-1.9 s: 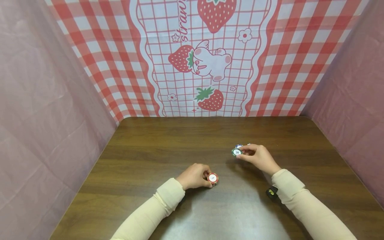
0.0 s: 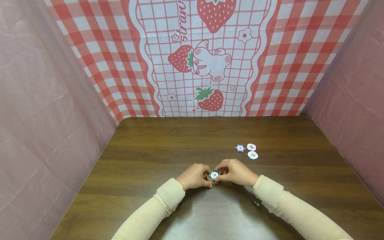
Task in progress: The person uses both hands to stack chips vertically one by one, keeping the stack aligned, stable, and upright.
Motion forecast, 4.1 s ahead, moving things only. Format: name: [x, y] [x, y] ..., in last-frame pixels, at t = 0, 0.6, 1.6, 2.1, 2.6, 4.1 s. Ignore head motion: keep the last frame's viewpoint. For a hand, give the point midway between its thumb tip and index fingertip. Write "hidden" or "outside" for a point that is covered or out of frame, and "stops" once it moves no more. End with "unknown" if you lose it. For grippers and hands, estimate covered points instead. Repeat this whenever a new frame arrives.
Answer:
right hand: [218, 176] [216, 178] [217, 176] [227, 161] [243, 152] [256, 152]

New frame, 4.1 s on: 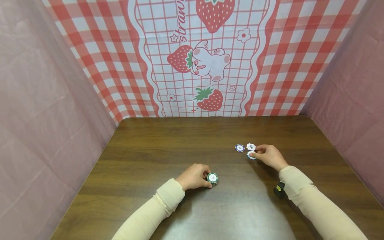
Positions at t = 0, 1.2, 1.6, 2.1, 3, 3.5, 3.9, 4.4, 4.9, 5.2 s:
white and blue poker chip marked 10: [252, 155] [252, 155] [252, 155] [249, 152] [239, 150] [227, 158] [221, 164] [215, 172] [213, 176] [212, 177]
right hand: [255, 151] [254, 156] [254, 156] [252, 152] [243, 151] [231, 159] [224, 165] [218, 173] [215, 178] [215, 178]

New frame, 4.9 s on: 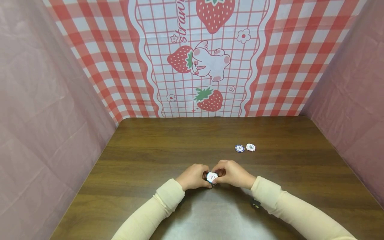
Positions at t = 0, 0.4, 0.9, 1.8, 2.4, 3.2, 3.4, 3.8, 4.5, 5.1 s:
right hand: [215, 178] [214, 178] [215, 178] [223, 160] [242, 146] [255, 145] [256, 145] [255, 147] stops

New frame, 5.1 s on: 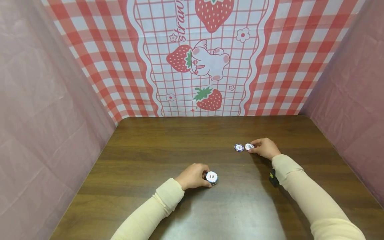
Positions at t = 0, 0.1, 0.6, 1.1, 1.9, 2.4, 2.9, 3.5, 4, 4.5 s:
white and pink poker chip: [250, 147] [250, 147] [249, 147] [250, 146] [247, 143] [241, 144] [229, 152] [217, 164] [212, 172] [210, 175]
right hand: [252, 148] [252, 148] [252, 148] [253, 147] [250, 144] [244, 145] [233, 153] [221, 165] [216, 172] [214, 176]

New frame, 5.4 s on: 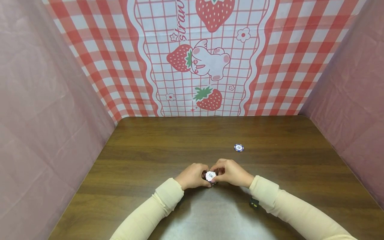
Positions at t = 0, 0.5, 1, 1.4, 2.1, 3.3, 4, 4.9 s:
right hand: [213, 176] [214, 176] [214, 175] [218, 163] [236, 142] [241, 145] stops

